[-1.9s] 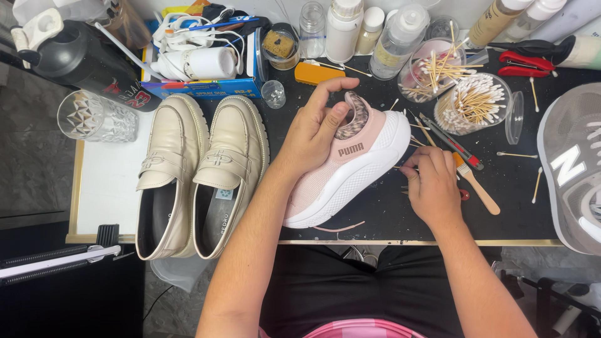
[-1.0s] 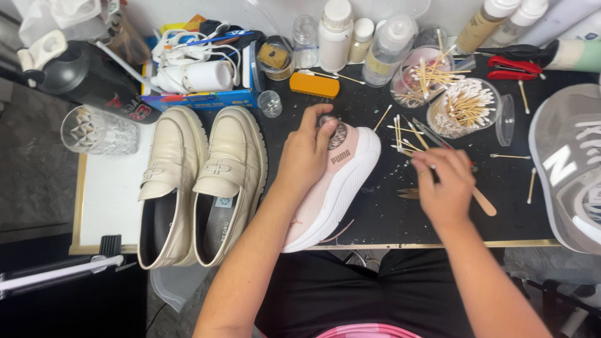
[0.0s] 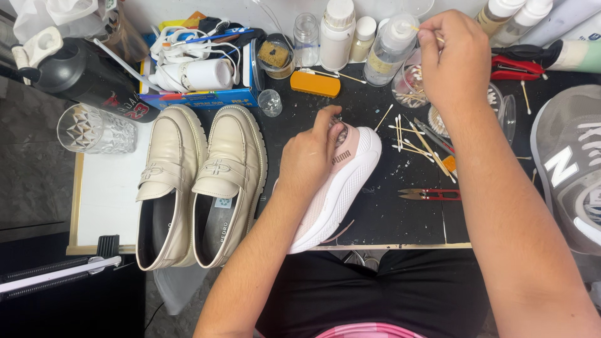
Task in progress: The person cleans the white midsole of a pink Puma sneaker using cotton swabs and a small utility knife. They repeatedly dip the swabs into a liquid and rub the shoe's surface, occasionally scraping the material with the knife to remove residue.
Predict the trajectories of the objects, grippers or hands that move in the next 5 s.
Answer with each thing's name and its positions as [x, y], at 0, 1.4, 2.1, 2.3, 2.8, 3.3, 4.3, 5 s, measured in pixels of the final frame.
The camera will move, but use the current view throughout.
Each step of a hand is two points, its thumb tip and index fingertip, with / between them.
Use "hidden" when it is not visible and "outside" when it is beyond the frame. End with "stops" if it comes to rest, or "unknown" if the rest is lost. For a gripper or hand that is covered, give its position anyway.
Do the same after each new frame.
wooden cotton swab: [431, 34] [388, 170] [388, 168] [386, 172] [382, 175] [391, 162] [390, 166] [383, 172]
right hand: [424, 31]/[430, 33] [380, 165]/[380, 159] [379, 164]/[379, 158] [378, 167]/[377, 161] [376, 170]/[374, 164] [383, 156]/[382, 150] [379, 163]/[379, 156] [376, 166]/[375, 160]

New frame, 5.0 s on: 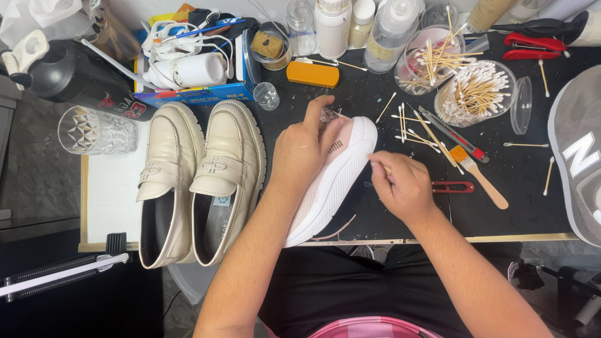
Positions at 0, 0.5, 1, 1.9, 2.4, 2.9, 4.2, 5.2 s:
wooden cotton swab: [384, 166] [390, 157] [383, 168] [389, 161] [387, 170] [386, 174] [429, 10] [404, 166]
left hand: [344, 121]/[329, 97] [344, 122]/[330, 98] [343, 122]/[330, 95] [345, 123]/[330, 98] [344, 122]/[331, 97] [344, 123]/[332, 97] [345, 123]/[331, 100] [355, 129]/[347, 94]
right hand: [376, 159]/[375, 153] [381, 156]/[380, 150] [374, 164]/[371, 157] [378, 156]/[375, 151] [375, 161]/[374, 157] [373, 164]/[369, 159] [435, 15]/[435, 17] [402, 169]/[393, 161]

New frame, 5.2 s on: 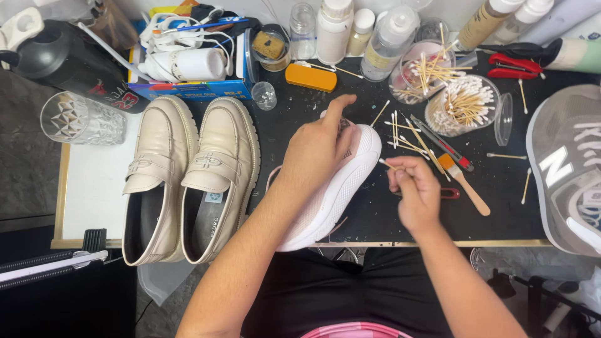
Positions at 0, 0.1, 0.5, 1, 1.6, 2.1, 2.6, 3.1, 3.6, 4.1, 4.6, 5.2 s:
wooden cotton swab: [398, 168] [391, 174] [387, 172] [387, 166] [388, 165] [388, 169] [385, 173] stops
left hand: [355, 129]/[349, 95] [354, 123]/[346, 88] [364, 116]/[346, 89] [356, 113]/[340, 95] [356, 115]/[341, 96] [362, 124]/[352, 116] [372, 131]/[368, 122] stops
right hand: [396, 171]/[388, 162] [391, 175]/[387, 168] [382, 170]/[380, 160] [379, 162]/[380, 153] [377, 160]/[382, 154] [379, 163]/[382, 159] stops

